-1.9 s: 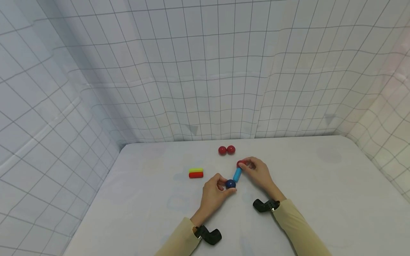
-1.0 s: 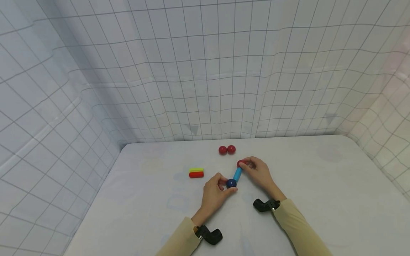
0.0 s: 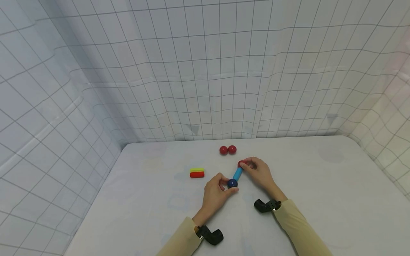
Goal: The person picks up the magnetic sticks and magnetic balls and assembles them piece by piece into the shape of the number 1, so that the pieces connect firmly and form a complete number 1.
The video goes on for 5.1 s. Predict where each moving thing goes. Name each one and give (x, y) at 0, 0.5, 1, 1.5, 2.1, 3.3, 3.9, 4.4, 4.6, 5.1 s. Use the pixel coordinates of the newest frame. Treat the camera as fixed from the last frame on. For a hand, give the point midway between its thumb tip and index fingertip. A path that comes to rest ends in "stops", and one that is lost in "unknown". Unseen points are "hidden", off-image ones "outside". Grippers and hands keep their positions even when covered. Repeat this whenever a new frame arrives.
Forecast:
right hand: (235, 163) (235, 163) (235, 163) (235, 163) (235, 162) (240, 165) (237, 176) (235, 179) stops

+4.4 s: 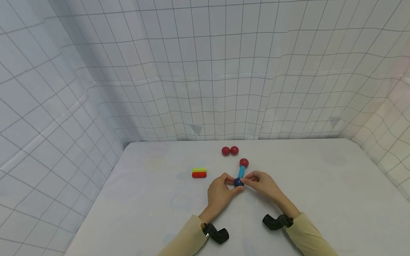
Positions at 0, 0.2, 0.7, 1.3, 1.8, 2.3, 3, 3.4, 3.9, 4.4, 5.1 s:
left hand: (232, 184) (233, 183) (234, 183) (234, 182) (234, 182) (233, 182) (230, 182) (217, 175) (199, 173) (195, 176) (194, 175)

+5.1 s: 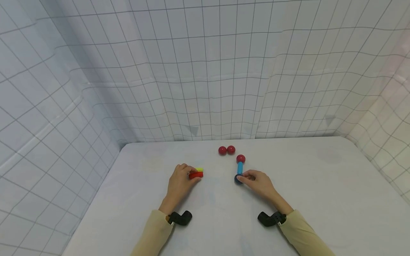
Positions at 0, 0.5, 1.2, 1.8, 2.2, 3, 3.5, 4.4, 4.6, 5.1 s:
red magnetic stick: (196, 175) (197, 177) (199, 179) (205, 183) (207, 183) (216, 184) (221, 186) (229, 188) stops
left hand: (191, 176) (192, 178) (194, 181) (200, 184) (202, 185) (211, 187) (216, 188) (223, 190) stops

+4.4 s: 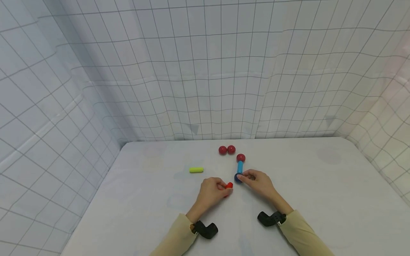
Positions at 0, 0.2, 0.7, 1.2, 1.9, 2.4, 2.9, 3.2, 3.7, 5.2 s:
red magnetic stick: (228, 188) (230, 188) (231, 189) (233, 189) (235, 189) (236, 189) (237, 189) (237, 190) (237, 190) (239, 188)
left hand: (223, 189) (224, 189) (225, 189) (228, 189) (229, 189) (230, 189) (231, 189) (231, 189) (231, 188) (234, 186)

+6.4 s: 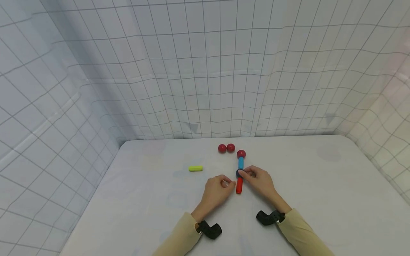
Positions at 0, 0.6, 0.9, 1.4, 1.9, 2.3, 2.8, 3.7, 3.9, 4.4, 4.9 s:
red magnetic ball: (222, 148) (222, 148) (222, 148) (222, 148) (222, 148) (222, 149) (222, 149) (220, 152) (220, 154) (220, 156) (220, 160)
left hand: (226, 183) (216, 169) (213, 160) (215, 150) (218, 147) (217, 147) (217, 148) (216, 151) (216, 152) (216, 156) (217, 160)

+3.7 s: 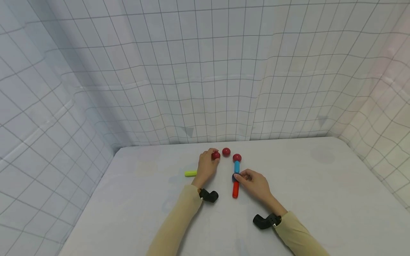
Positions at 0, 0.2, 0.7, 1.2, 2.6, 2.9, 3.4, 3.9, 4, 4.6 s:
red magnetic ball: (216, 156) (215, 158) (216, 160) (216, 163) (219, 180) (220, 182) (221, 189) (223, 192) stops
left hand: (212, 155) (212, 156) (212, 160) (212, 164) (214, 180) (215, 183) (217, 189) (219, 193) stops

